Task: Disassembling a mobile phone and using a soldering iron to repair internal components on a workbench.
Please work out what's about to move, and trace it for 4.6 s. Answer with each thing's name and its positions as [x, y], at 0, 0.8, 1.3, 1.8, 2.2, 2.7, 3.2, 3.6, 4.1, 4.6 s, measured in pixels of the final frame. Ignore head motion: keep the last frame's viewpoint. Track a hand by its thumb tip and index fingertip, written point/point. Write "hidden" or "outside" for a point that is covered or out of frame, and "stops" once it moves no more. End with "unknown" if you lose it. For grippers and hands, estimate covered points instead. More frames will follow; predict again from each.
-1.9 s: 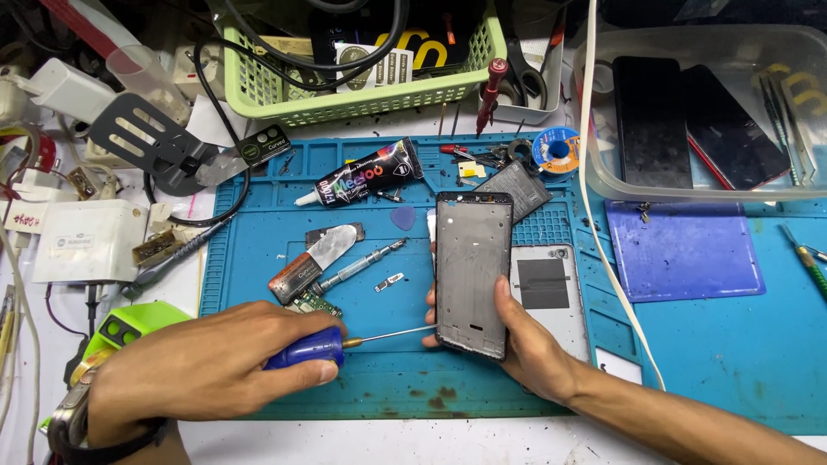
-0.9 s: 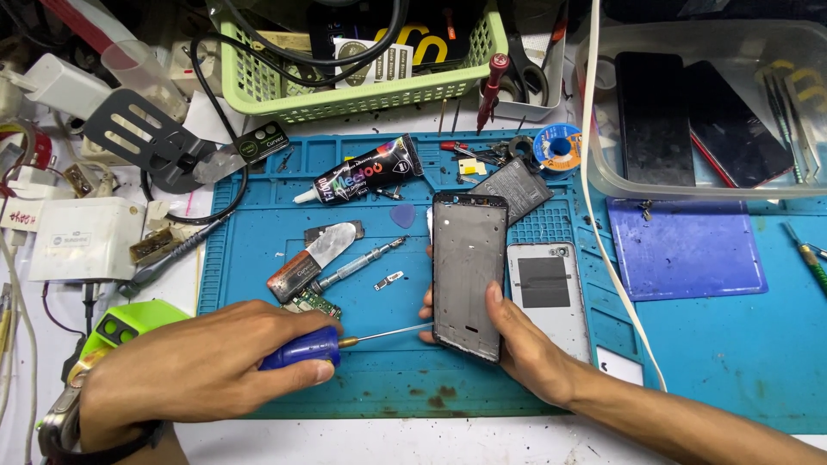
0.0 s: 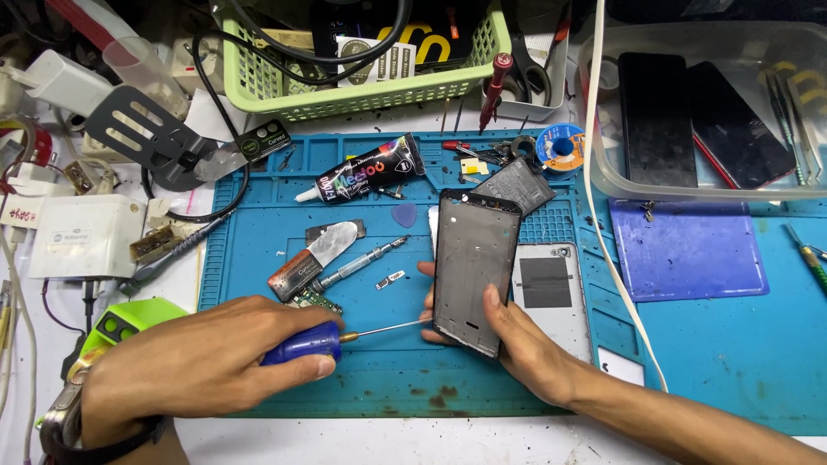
blue-handled rotary tool with metal rod: [320, 341] [317, 339] [318, 336] [317, 337] [317, 338] [317, 337] [315, 334] [316, 334] [305, 329] [316, 335]
left hand: [335, 364]/[321, 363] [326, 359]/[338, 336] [327, 357]/[336, 337] [326, 360]/[335, 340] [326, 360]/[337, 337] [327, 359]/[338, 340] [324, 356]/[336, 329] [327, 354]/[341, 326] [316, 350]/[328, 331] [325, 358]/[342, 332]
right hand: [488, 286]/[427, 266] [486, 288]/[426, 270] [485, 292]/[421, 291] [485, 289]/[421, 287] [485, 289]/[421, 282] stops

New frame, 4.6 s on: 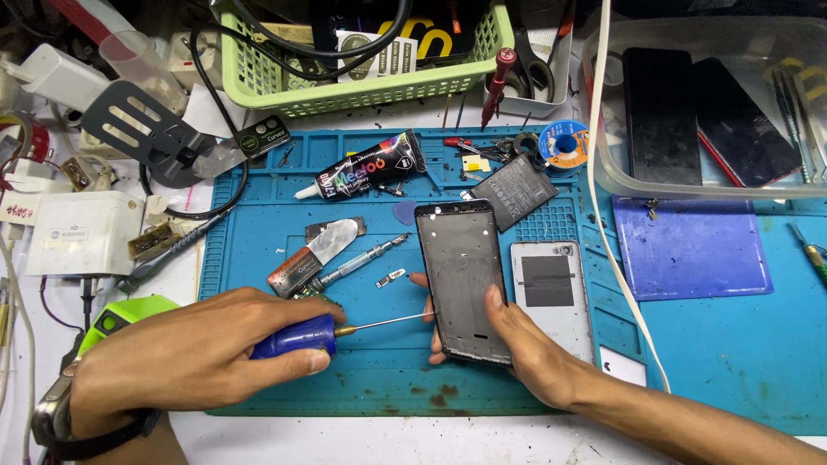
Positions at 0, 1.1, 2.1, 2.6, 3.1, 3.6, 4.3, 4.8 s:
blue-handled rotary tool with metal rod: [315, 335] [311, 329] [307, 322] [306, 320] [303, 318] [298, 313] [293, 308] [291, 307]
left hand: [325, 358]/[341, 331] [321, 353]/[342, 323] [317, 344]/[341, 316] [316, 342]/[340, 310] [314, 341]/[338, 307] [308, 337]/[333, 298] [302, 332]/[325, 284] [299, 331]/[324, 285]

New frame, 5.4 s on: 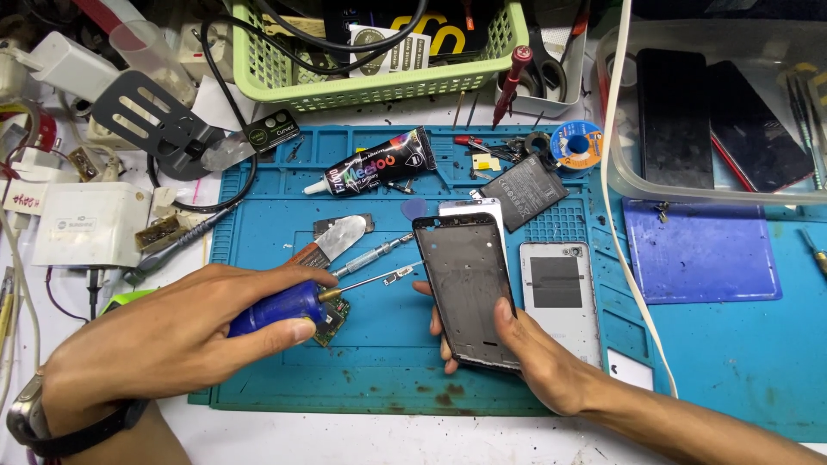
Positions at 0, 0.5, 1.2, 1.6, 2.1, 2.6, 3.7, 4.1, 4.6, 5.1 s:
blue-handled rotary tool with metal rod: [300, 301] [298, 300] [299, 303] [296, 300] [292, 294] [291, 292] [286, 292] [265, 269] [290, 306] [286, 304]
left hand: [310, 325]/[331, 279] [308, 322]/[331, 275] [309, 326]/[331, 279] [307, 322]/[330, 273] [303, 318]/[330, 266] [302, 318]/[331, 270] [298, 317]/[329, 271] [282, 292]/[303, 248] [298, 330]/[327, 287] [294, 327]/[325, 286]
right hand: [500, 301]/[425, 281] [499, 300]/[425, 282] [498, 301]/[425, 281] [498, 303]/[425, 282] [496, 302]/[423, 283] [497, 300]/[422, 285] [508, 294]/[422, 299] [509, 298]/[421, 309] [508, 291]/[422, 301] [507, 297]/[420, 301]

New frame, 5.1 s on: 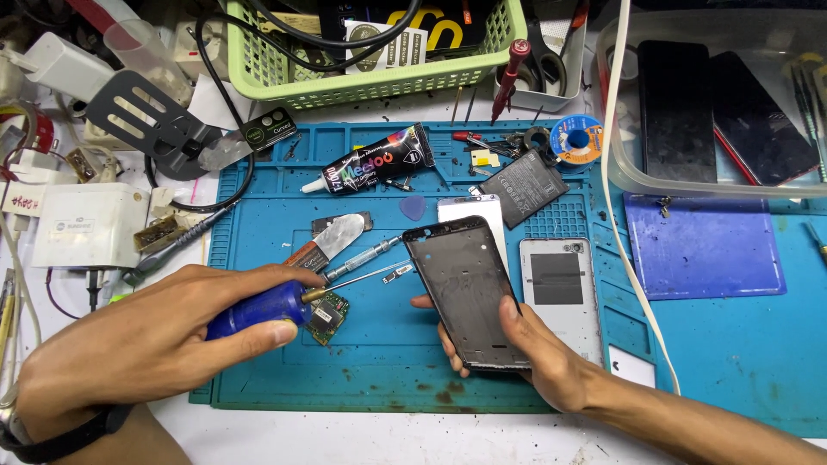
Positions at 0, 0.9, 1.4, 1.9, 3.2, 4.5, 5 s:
blue-handled rotary tool with metal rod: [283, 304] [273, 298] [271, 297] [270, 296] [267, 292] [307, 291] [328, 253]
black-edged gray phone frame: [467, 293] [466, 295] [469, 293] [472, 297] [471, 302] [459, 319] [455, 308]
left hand: [292, 327]/[323, 285] [281, 325]/[306, 272] [280, 324]/[310, 276] [280, 327]/[308, 274] [275, 318]/[313, 264] [320, 321]/[348, 266] [358, 299]/[360, 238]
right hand: [505, 295]/[418, 300] [504, 298]/[418, 304] [507, 284]/[418, 317] [506, 284]/[426, 309] [507, 293]/[428, 303] [488, 307]/[435, 356] [512, 367]/[420, 289]

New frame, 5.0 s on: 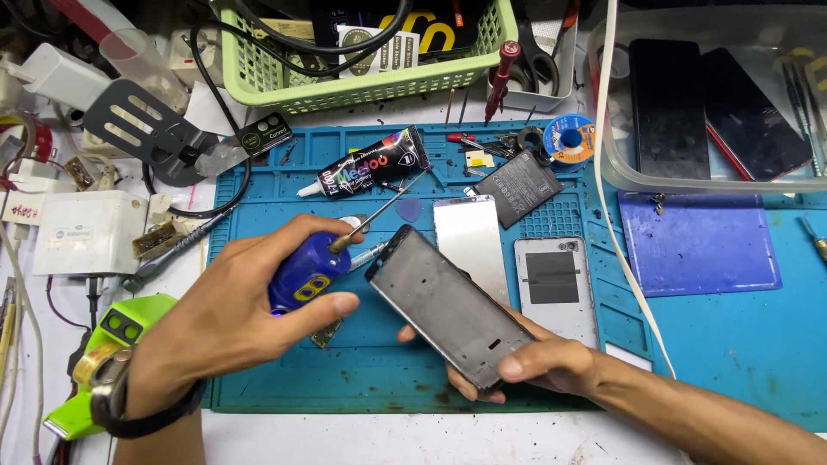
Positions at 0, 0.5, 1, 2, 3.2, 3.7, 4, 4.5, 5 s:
blue-handled rotary tool with metal rod: [323, 257] [357, 253] [370, 290] [313, 317] [313, 319] [312, 318] [310, 313] stops
black-edged gray phone frame: [450, 309] [460, 284] [473, 242] [487, 227] [482, 233] [473, 238] [468, 240] [458, 243] [458, 245]
left hand: [354, 302]/[355, 241] [390, 283]/[379, 251] [396, 322]/[391, 290] [337, 343]/[309, 342] [338, 345]/[317, 340] [336, 344]/[315, 341] [335, 341]/[325, 323] [331, 335]/[319, 320] [332, 337]/[313, 327]
right hand: [506, 366]/[415, 291] [509, 366]/[449, 267] [464, 309]/[453, 295] [476, 292]/[452, 280] [470, 296]/[454, 291] [467, 296]/[456, 297] [464, 299]/[451, 294] [461, 304]/[446, 287] [461, 305]/[450, 298]

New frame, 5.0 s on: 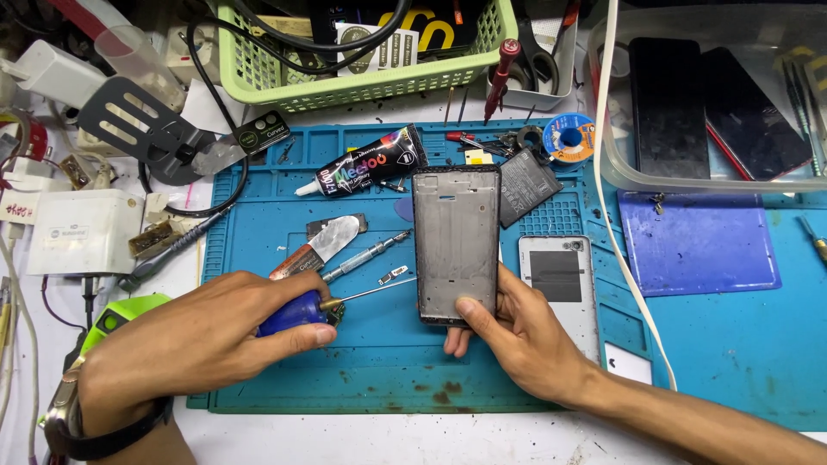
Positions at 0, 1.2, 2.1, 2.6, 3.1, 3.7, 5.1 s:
blue-handled rotary tool with metal rod: [305, 309] [298, 309] [305, 312] [305, 311] [284, 294] [300, 307] [290, 307]
black-edged gray phone frame: [457, 244] [451, 251] [454, 254] [452, 255] [450, 256] [445, 256] [440, 262]
left hand: [331, 337]/[312, 327] [325, 335]/[306, 327] [332, 339]/[318, 321] [330, 338]/[323, 317] [314, 314]/[310, 290] [327, 331]/[312, 314] [320, 330]/[305, 322]

